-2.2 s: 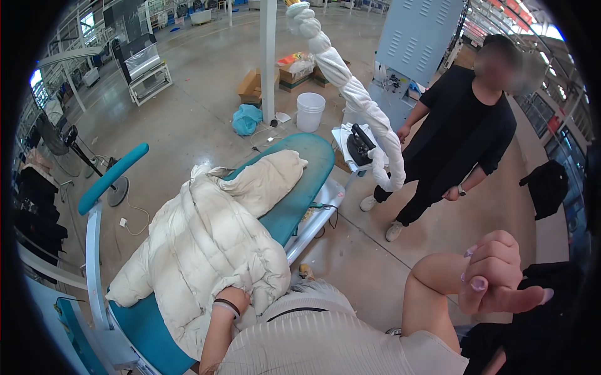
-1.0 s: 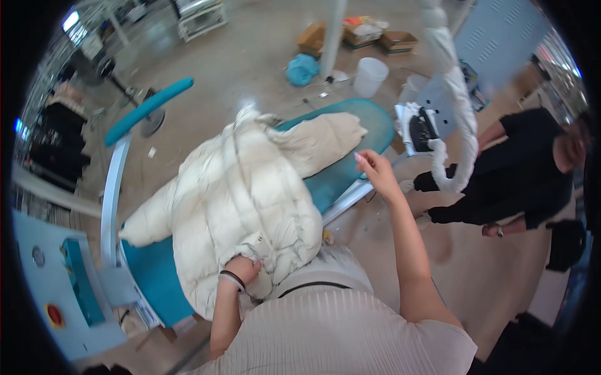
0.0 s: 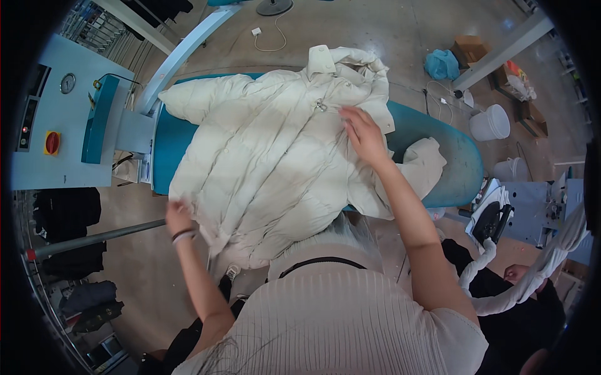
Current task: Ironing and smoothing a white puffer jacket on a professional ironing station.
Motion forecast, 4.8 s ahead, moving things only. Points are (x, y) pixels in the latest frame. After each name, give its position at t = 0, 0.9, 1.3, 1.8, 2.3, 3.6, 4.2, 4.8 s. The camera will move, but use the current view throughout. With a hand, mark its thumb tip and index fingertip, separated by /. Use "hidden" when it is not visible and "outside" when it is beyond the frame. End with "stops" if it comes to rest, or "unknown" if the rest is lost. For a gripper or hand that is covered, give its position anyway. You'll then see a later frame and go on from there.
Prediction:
white puffer jacket: (282, 155) (283, 144) (284, 148) (284, 141) (285, 150) (318, 151) (315, 161) (321, 168)
left hand: (183, 202)/(181, 204) (306, 84)/(307, 93) (306, 77)/(309, 83) (291, 129)/(282, 134) (220, 105)/(227, 116) (204, 85)/(209, 88) (242, 206)/(235, 200) (244, 230)/(268, 225)
right hand: (348, 125)/(345, 112) (318, 100)/(327, 96) (303, 131)/(309, 128) (351, 63)/(355, 66) (344, 124)/(349, 121) (449, 117)/(448, 116) (403, 201)/(424, 205) (407, 224)/(390, 228)

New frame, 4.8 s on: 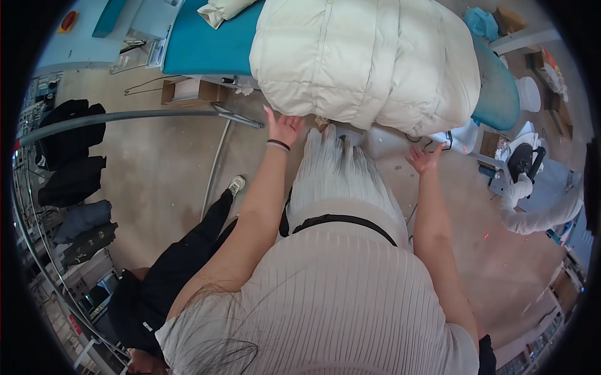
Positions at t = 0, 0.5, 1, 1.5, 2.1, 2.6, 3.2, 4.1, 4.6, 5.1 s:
white puffer jacket: (362, 56) (363, 85) (369, 81) (371, 42) (364, 43) (353, 29) (326, 24) (362, 43) (370, 50) (361, 88)
left hand: (264, 106)/(291, 110) (233, 126)/(238, 123) (259, 159)/(261, 169) (292, 6)/(281, 16) (217, 32)/(234, 42) (203, 42)/(207, 41) (159, 31)/(174, 18) outside (254, 94)/(249, 89) (234, 168)/(229, 171)
right hand: (444, 142)/(423, 146) (477, 177)/(470, 163) (428, 199)/(423, 202) (468, 54)/(473, 67) (477, 74)/(459, 81) (526, 79)/(517, 70) (384, 46)/(373, 26) (440, 27)/(438, 32) (446, 140)/(449, 142) (458, 206)/(455, 203)

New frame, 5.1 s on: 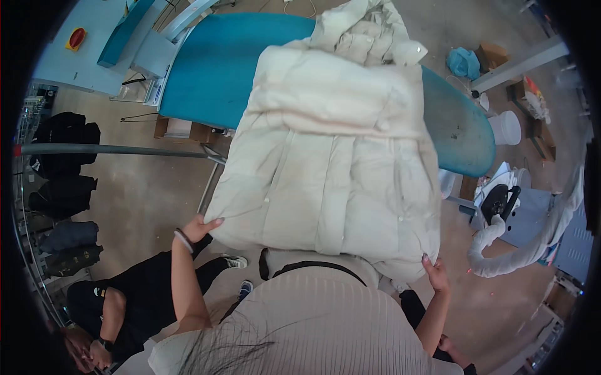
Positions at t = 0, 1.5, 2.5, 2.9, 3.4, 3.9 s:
white puffer jacket: (333, 150) (331, 43) (330, 62) (313, 56) (325, 27) (318, 46)
left hand: (218, 221)/(214, 222) (195, 69)/(217, 60) (281, 57)/(263, 68) (256, 64)/(265, 81) outside (278, 35)/(275, 32)
right hand: (427, 251)/(425, 247) (496, 128)/(477, 108) (374, 53)/(382, 39) (365, 84)/(350, 65) (360, 25)/(359, 6) (355, 88)/(350, 67)

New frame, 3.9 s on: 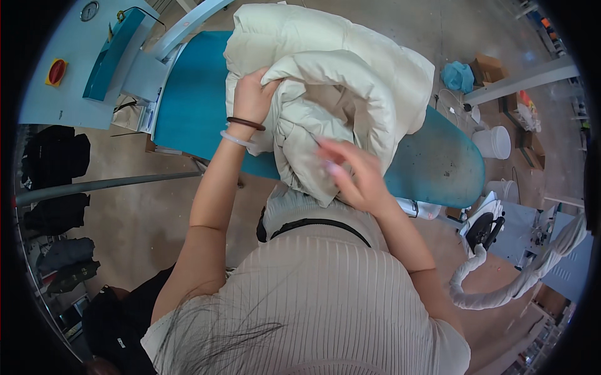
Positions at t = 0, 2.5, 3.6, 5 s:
white puffer jacket: (324, 94) (196, 244) (172, 217) (344, 125)
left hand: (282, 79)/(278, 73) (145, 296)/(131, 273) (109, 285)/(100, 271) (288, 158)/(295, 152)

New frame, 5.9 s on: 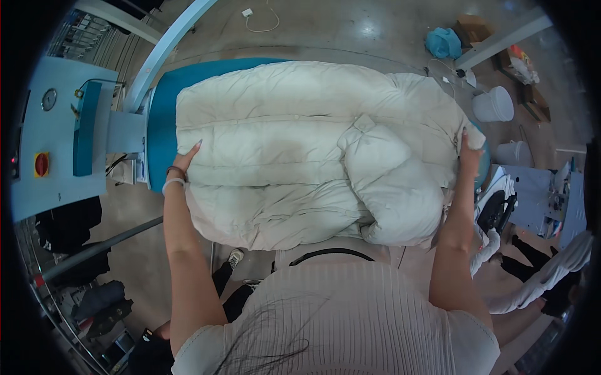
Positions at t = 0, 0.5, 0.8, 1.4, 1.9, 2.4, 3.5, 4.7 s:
white puffer jacket: (315, 155) (330, 150) (341, 148) (325, 148) stops
black steam iron with wrapped hose: (495, 212) (495, 212) (495, 212) (497, 216) (508, 204) (503, 181) (366, 39) (180, 66)
left hand: (193, 144)/(190, 148) (184, 130)/(164, 127) (294, 155)/(280, 128) (307, 151)/(293, 124) (210, 152)/(189, 144) (178, 154)/(187, 162) (182, 145)/(196, 146) (170, 119)/(185, 126)
right hand: (465, 137)/(479, 152) (470, 143)/(493, 144) (405, 206)/(416, 184) (512, 203)/(511, 217) (520, 186)/(516, 200) (509, 180)/(509, 193) (363, 75)/(389, 61) (161, 82)/(181, 64)

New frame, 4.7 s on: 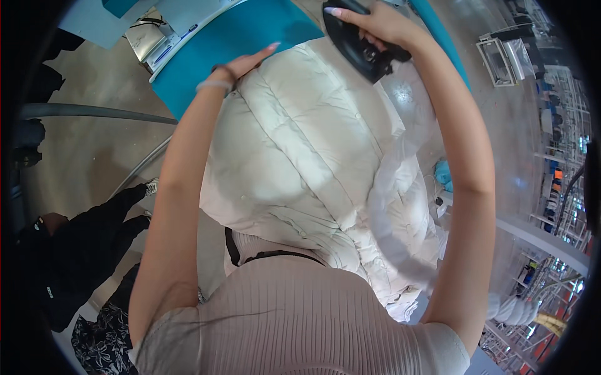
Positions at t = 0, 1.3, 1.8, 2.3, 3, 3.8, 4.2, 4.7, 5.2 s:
white puffer jacket: (315, 159) (316, 153) (346, 183) (332, 196) (358, 230) (347, 211) (348, 212) (341, 194) hidden
black steam iron with wrapped hose: (362, 39) (423, 162) (418, 259) (390, 319) (392, 322) (394, 325) (394, 325) (386, 321) (420, 312)
left hand: (271, 45)/(265, 61) (338, 8)/(324, 12) (311, 137)/(336, 114) (227, 65)/(191, 82) (215, 84)/(218, 90) (217, 138)/(219, 135) (210, 128)/(214, 127) (205, 131)/(209, 127) unknown
right hand: (330, 22)/(356, 32) (415, 146)/(422, 171) (410, 257)/(409, 269) (396, 313)/(390, 319) (430, 298)/(425, 298) (365, 282)/(370, 284) (355, 290)/(359, 285) (402, 316)/(394, 321) (419, 293)/(410, 303)

